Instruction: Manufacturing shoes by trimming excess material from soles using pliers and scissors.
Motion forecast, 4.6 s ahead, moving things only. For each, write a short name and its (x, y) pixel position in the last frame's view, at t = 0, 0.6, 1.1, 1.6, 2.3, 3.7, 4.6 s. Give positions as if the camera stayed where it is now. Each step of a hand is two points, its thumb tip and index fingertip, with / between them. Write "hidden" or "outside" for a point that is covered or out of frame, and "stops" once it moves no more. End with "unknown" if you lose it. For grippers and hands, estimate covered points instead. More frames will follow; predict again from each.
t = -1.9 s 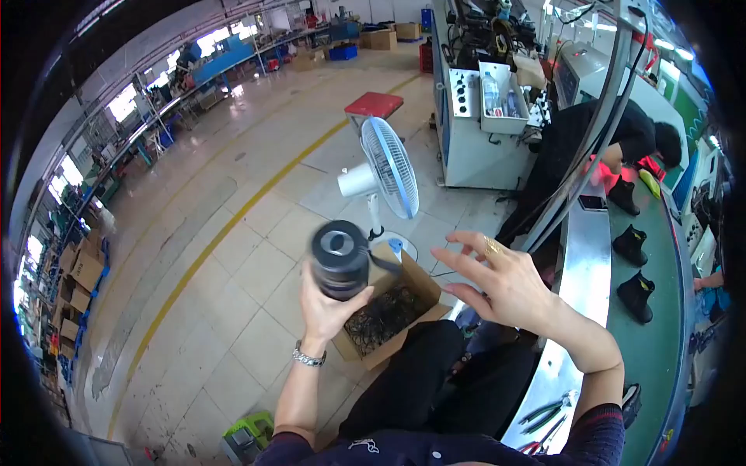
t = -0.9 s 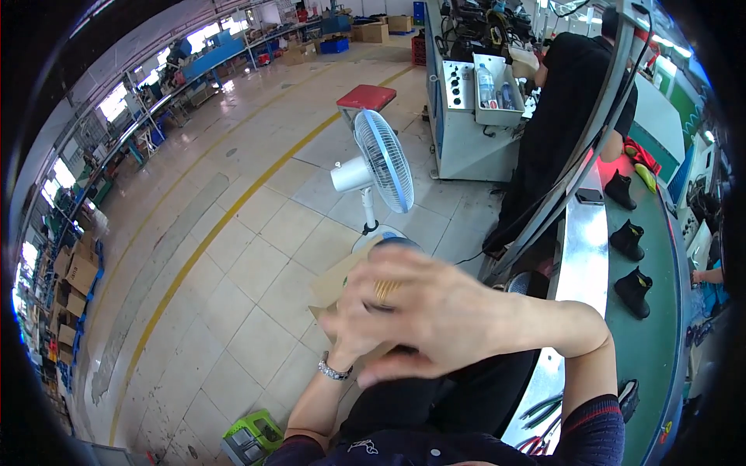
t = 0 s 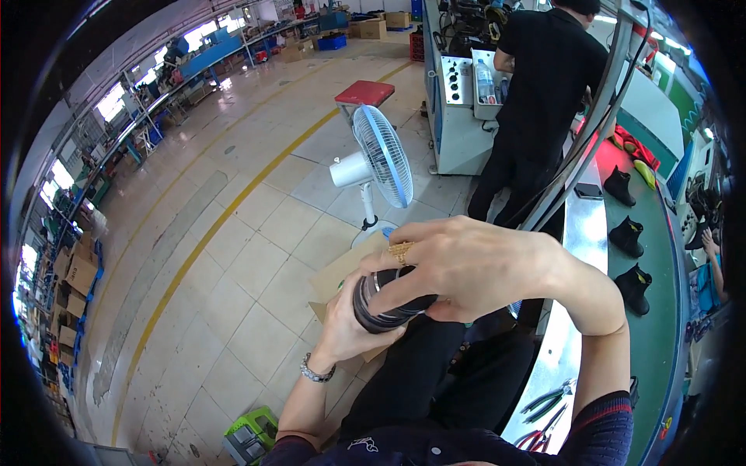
black thermos bottle: (382, 308) (413, 319) (545, 294) (624, 289) (650, 271) (661, 242) (665, 238)
round black thermos lid: (402, 289) (535, 254) (576, 281) (587, 282) (591, 279) (595, 279) (598, 277)
left hand: (401, 329)/(372, 267) (418, 317)/(394, 249) (540, 341)/(557, 262) (597, 345)/(657, 272) (621, 344)/(685, 272) (631, 287)/(693, 198) (642, 289)/(711, 224)
right hand: (426, 308)/(377, 301) (559, 270)/(549, 221) (594, 293)/(592, 261) (593, 300)/(596, 269) (594, 298)/(598, 267) (594, 291)/(603, 264) (596, 289)/(605, 263)

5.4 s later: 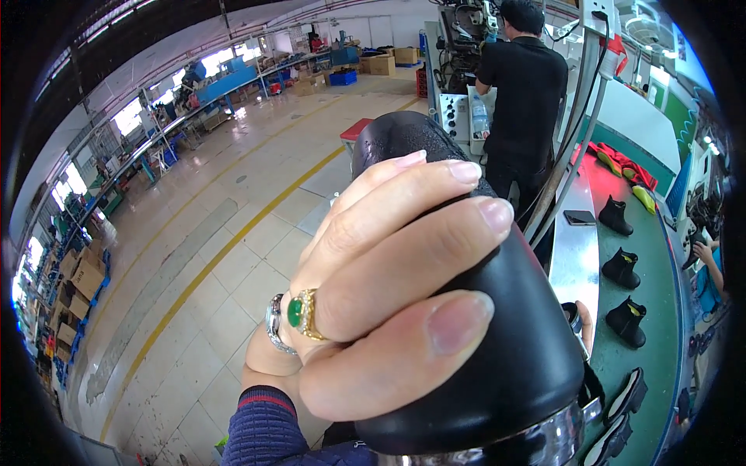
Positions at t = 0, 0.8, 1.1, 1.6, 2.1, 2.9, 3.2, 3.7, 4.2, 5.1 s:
black thermos bottle: (472, 309) (480, 306) (478, 292) (424, 307) (359, 321) (364, 326) (370, 323) (363, 319) (364, 315) (411, 273)
round black thermos lid: (570, 316) (570, 316) (570, 313) (564, 314) (519, 286) (376, 304) (381, 301) (376, 296) (408, 285) (438, 259)
left hand: (477, 360)/(493, 309) (499, 348)/(515, 289) (491, 349)/(507, 279) (439, 334)/(410, 272) (366, 335)/(335, 266) (371, 346)/(362, 287) (378, 343)/(371, 282) (373, 337)/(366, 278) (376, 333)/(371, 277) (423, 302)/(394, 244)
right hand: (568, 333)/(579, 304) (570, 331)/(579, 303) (568, 326)/(580, 299) (570, 328)/(579, 297) (529, 310)/(536, 249) (381, 326)/(359, 292) (391, 313)/(369, 278) (385, 307)/(372, 268) (409, 311)/(404, 266) (431, 282)/(429, 236)

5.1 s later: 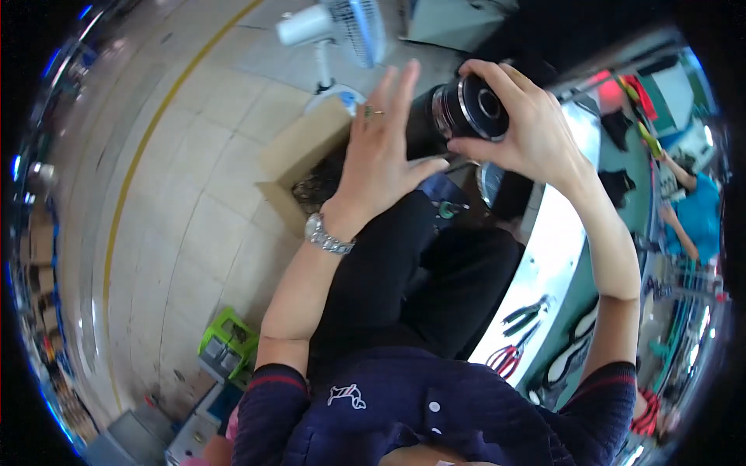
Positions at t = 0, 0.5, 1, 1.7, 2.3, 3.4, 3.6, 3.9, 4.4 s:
black thermos bottle: (434, 119) (504, 158) (508, 172) (510, 173) (509, 176) (509, 174) (509, 175) (514, 181) hidden
round black thermos lid: (483, 107) (519, 151) (525, 167) (529, 169) (530, 172) hidden hidden hidden hidden
left hand: (444, 165)/(413, 69) (444, 222)/(446, 189) (442, 213)/(441, 190) (437, 212)/(436, 199) (435, 212)/(434, 200) (461, 250)/(472, 238) (447, 278)/(469, 268) (420, 337)/(439, 328) outside
right hand: (465, 139)/(472, 69) (512, 163)/(526, 136) (518, 176)/(532, 154) (526, 181)/(531, 163) (529, 187)/(537, 169) (524, 187)/(529, 160) (530, 179)/(527, 161) (514, 172)/(509, 160) (513, 182)/(507, 157)

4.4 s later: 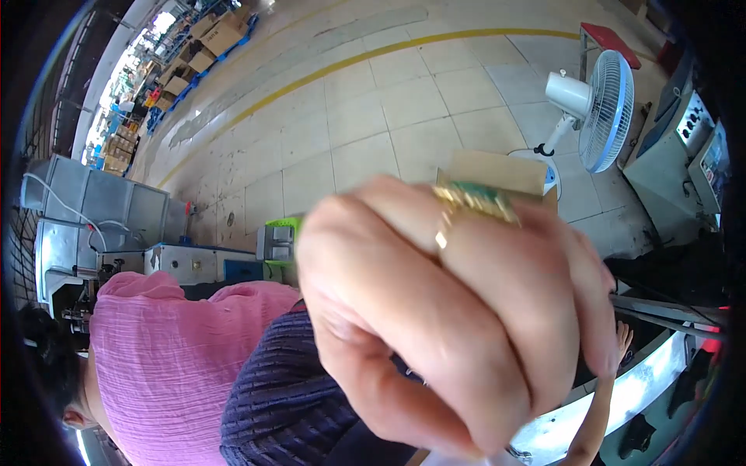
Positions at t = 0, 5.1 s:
right hand: (605, 356)/(620, 334) outside

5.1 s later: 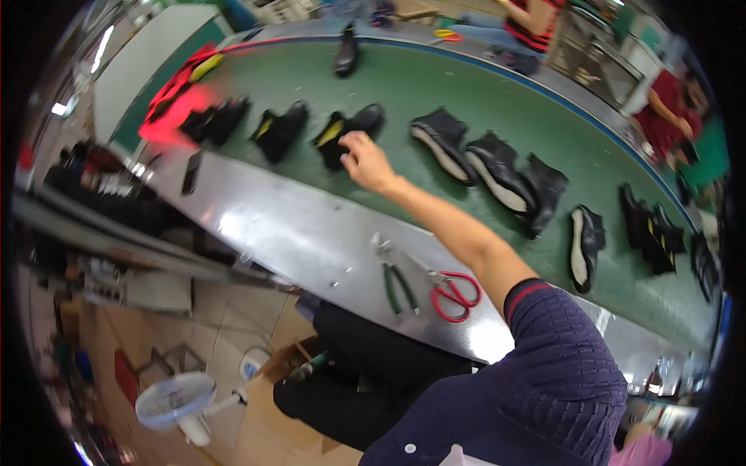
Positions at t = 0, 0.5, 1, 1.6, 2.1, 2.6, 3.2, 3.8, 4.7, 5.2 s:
black boot with white insole: (347, 133) (350, 156) (288, 356) (304, 385) (317, 409) (310, 404) (319, 395) (317, 398) (316, 399) (308, 402)
green-handled pliers: (394, 277) (394, 277) (394, 277) (394, 277) (399, 256) (305, 386) (300, 377) (287, 379) (279, 375) (372, 268)
right hand: (342, 160)/(342, 144) (340, 136)/(353, 136) (243, 304)/(278, 298) (299, 291)/(295, 269) (399, 265)/(403, 243) (306, 390)/(293, 365) (306, 384)/(287, 363) (300, 382)/(278, 365) (299, 371)/(264, 367) (388, 283)/(372, 258)

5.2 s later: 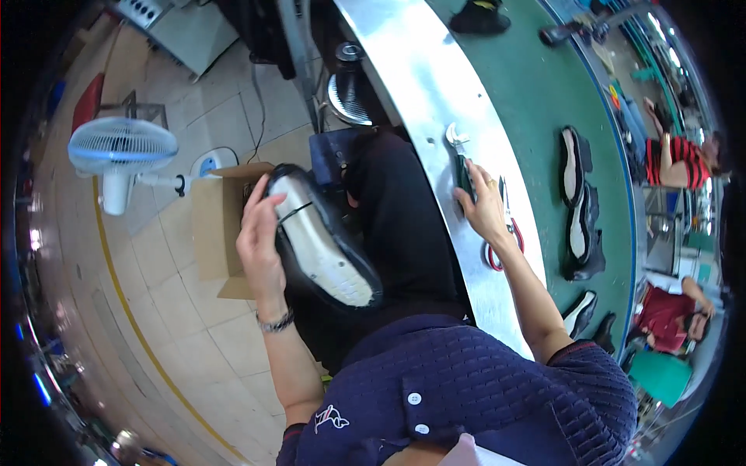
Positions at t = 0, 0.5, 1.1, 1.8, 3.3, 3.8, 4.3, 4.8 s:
black boot with white insole: (323, 239) (321, 240) (310, 246) (310, 246) (361, 167) (339, 140) (347, 164) (348, 162)
green-handled pliers: (463, 165) (460, 180) (460, 180) (460, 180) (454, 158) (441, 160) (410, 158) (400, 150)
red-handled scissors: (507, 233) (499, 235) (343, 277) (356, 280) (506, 231) stops
left hand: (267, 209)/(276, 192) (277, 217)/(274, 205) (284, 218)/(274, 202) (271, 237)/(276, 232) (380, 168)/(363, 133) (333, 95)/(318, 110) (370, 188)/(345, 136) (369, 182)/(354, 143)
right hand: (459, 190)/(470, 158) (493, 263)/(500, 248) (390, 260)/(384, 296) (375, 270)/(398, 302) (448, 175)/(467, 154) (431, 167)/(427, 130) (407, 173)/(389, 134) (440, 168)/(400, 131)

